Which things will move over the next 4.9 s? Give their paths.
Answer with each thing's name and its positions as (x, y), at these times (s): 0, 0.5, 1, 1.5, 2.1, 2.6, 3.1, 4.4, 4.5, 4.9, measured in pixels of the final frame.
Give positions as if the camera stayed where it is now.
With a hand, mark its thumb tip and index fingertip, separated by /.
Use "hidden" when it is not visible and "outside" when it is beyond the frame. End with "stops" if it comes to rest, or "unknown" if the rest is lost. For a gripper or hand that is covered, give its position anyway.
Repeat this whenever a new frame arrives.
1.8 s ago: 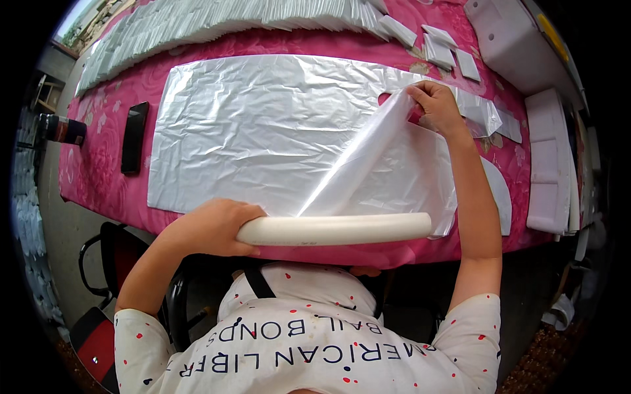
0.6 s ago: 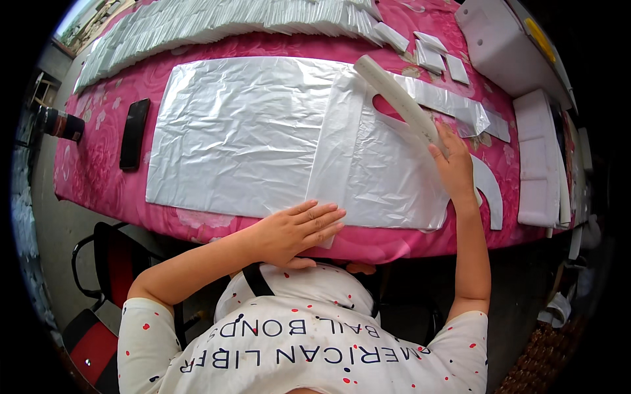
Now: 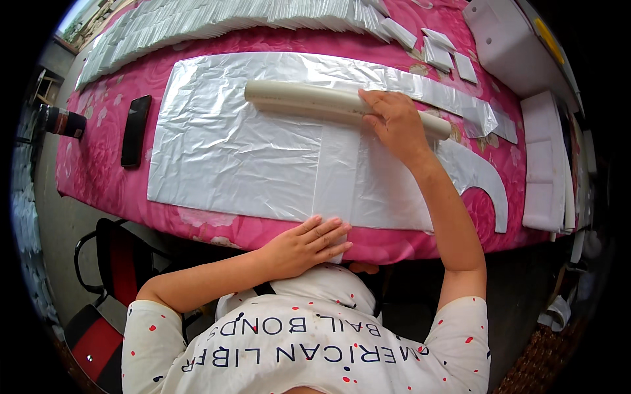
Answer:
cream plastic tube: (350, 106) (352, 92) stops
white plastic bag: (337, 167) (337, 179) (339, 161) (341, 146) (342, 155) (336, 162) (336, 151) (230, 246) (250, 227) (361, 129)
left hand: (321, 257)/(347, 240) (310, 256)/(335, 234) (324, 198)/(322, 156) (335, 201)/(336, 158) (319, 196)/(336, 171) (319, 179)/(315, 147) (345, 199)/(347, 152) (240, 258)/(246, 256) (242, 259)/(244, 257) (268, 243)/(270, 222)
right hand: (368, 120)/(362, 95) (355, 217)/(332, 196) (352, 181)/(352, 182) (350, 170)/(357, 157) (359, 177)/(344, 164) (351, 172)/(350, 175) (347, 157)/(355, 173) (231, 260)/(226, 223) (231, 264)/(220, 236) (381, 135)/(384, 128)

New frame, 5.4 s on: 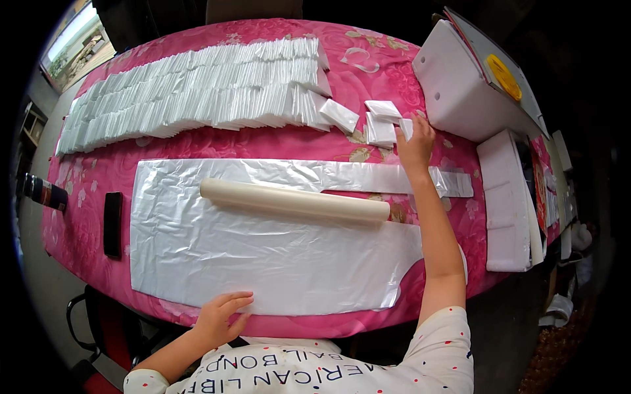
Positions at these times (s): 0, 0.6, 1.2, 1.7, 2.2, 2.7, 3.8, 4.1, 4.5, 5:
cream plastic tube: (295, 202) (278, 260) (301, 270) (308, 267) (304, 263) (310, 269) (305, 275) stops
white plastic bag: (266, 236) (266, 236) (309, 230) (290, 239) (277, 229) (268, 232) (271, 220) (247, 239) (244, 218) (239, 221)
left hand: (248, 316)/(252, 301) (292, 297)/(289, 257) (313, 309)/(316, 275) (303, 292)/(307, 282) (155, 239)/(154, 226) (295, 281)/(297, 249) unknown
right hand: (397, 133)/(410, 120) (327, 293)/(325, 266) (451, 251)/(456, 248) (294, 333)/(293, 315) (306, 338)/(324, 330) (305, 335)/(320, 332) (479, 143)/(472, 135) (214, 182)/(208, 184) (136, 268)/(136, 239) (333, 280)/(330, 261)

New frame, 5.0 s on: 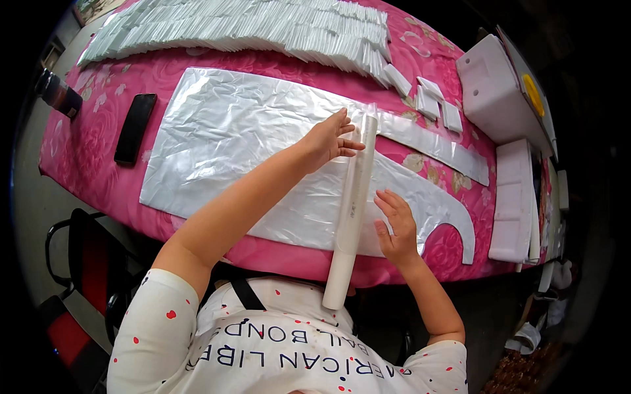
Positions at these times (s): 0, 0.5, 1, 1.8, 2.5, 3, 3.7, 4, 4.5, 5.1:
cream plastic tube: (354, 205) (281, 179) (174, 166) (255, 173) (272, 235) (261, 260) (313, 207) (317, 205) (397, 177) (337, 166)
white plastic bag: (276, 153) (281, 174) (181, 147) (264, 149) (296, 215) (350, 189) (329, 184) (334, 183) (328, 193) (321, 200)
left hand: (342, 110)/(350, 120) (189, 101)/(221, 115) (173, 231)/(146, 196) (234, 277)/(250, 262) (243, 276)/(256, 279) (242, 294)/(246, 288) (306, 248)/(326, 222) (300, 282)/(319, 239) (304, 291)/(327, 254) (301, 275)/(328, 262)
right hand: (375, 220)/(376, 200) (219, 278)/(194, 234) (162, 157)/(161, 132) (248, 138)/(258, 116) (358, 152)/(353, 152) (412, 144)/(410, 149) (370, 134)/(369, 137) (382, 129)/(386, 123) (403, 204)/(410, 179) (361, 180)/(355, 158)

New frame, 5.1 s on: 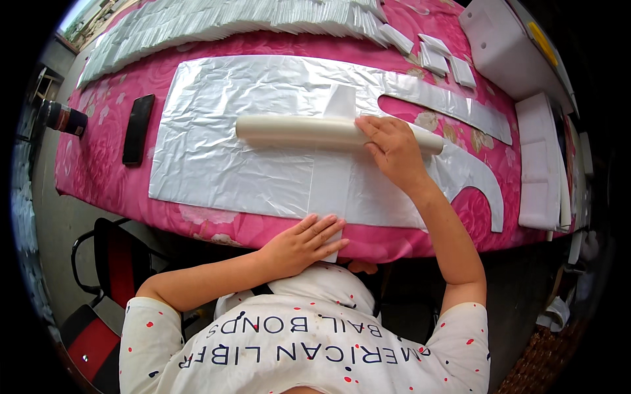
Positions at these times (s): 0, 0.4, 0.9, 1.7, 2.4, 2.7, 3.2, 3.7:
cream plastic tube: (341, 133) (343, 95) stops
white plastic bag: (331, 172) (330, 176) (330, 186) (336, 145) (330, 185) (334, 165) (338, 157) (343, 167)
left hand: (318, 254)/(345, 237) (305, 254)/(328, 236) (315, 231)/(326, 186) (332, 200)/(333, 160) (302, 217)/(327, 194) (318, 182)/(313, 152) (341, 191)/(334, 138) (343, 200)/(323, 144)
right hand: (370, 146)/(360, 123) (367, 149)/(345, 125) (349, 205)/(337, 190) (348, 174)/(354, 145) (347, 203)/(336, 194) (347, 176)/(347, 179) (341, 167)/(349, 180) (353, 182)/(364, 168)

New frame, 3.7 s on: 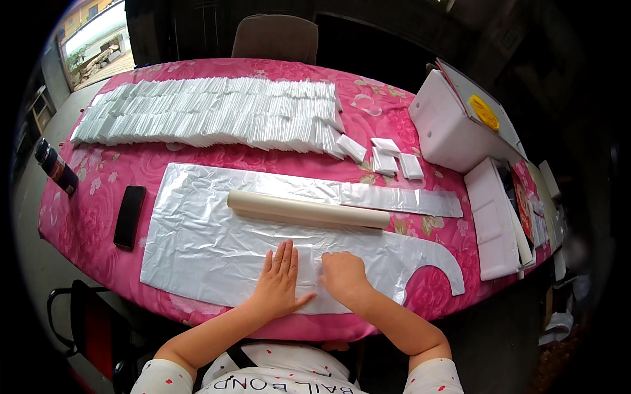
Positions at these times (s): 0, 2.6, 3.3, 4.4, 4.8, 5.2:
cream plastic tube: (309, 211) (319, 229) (319, 266) (324, 270) stops
white plastic bag: (311, 269) (410, 160) stops
white plastic bag: (271, 236) (271, 236) (271, 236) (286, 253) (279, 241) (282, 244)
left hand: (312, 294)/(293, 250) outside (328, 306)/(328, 265) (176, 246)/(178, 245) (283, 267)/(296, 246) (311, 276)/(313, 248)
right hand: (320, 279)/(329, 267) (347, 263)/(352, 240) (443, 265)/(448, 255) (317, 336)/(335, 328) (317, 340)/(331, 338) (321, 306)/(333, 311)

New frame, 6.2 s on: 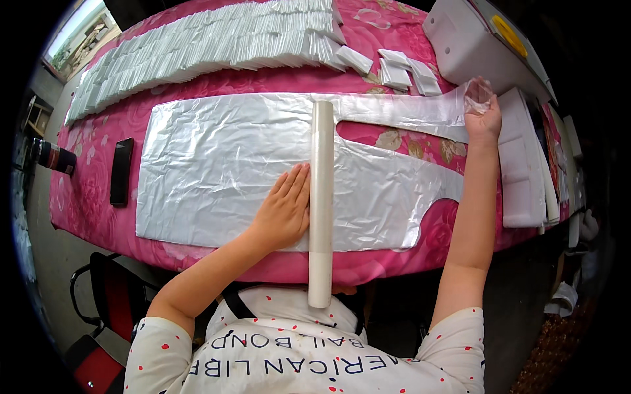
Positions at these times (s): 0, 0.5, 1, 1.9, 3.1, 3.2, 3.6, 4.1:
cream plastic tube: (321, 202) (321, 202) (321, 202) (217, 194) (189, 182) (185, 182) (195, 191) (205, 201)
white plastic bag: (283, 163) (250, 158) (248, 165) (225, 176) (200, 150) (197, 153) (209, 162) (218, 177)
left hand: (306, 207)/(308, 173) (300, 215)/(296, 180) (293, 92)/(303, 92) (146, 229)/(157, 220) (214, 276)/(217, 254) (216, 279)/(221, 257) (219, 282)/(227, 262) (176, 279)/(241, 290)
right hand: (494, 96)/(483, 80) (187, 203)/(184, 170) (329, 241)/(324, 222) (219, 190)/(211, 169) (161, 179)/(174, 134) (171, 202)/(171, 148) (220, 239)/(207, 204) (215, 272)/(201, 239)

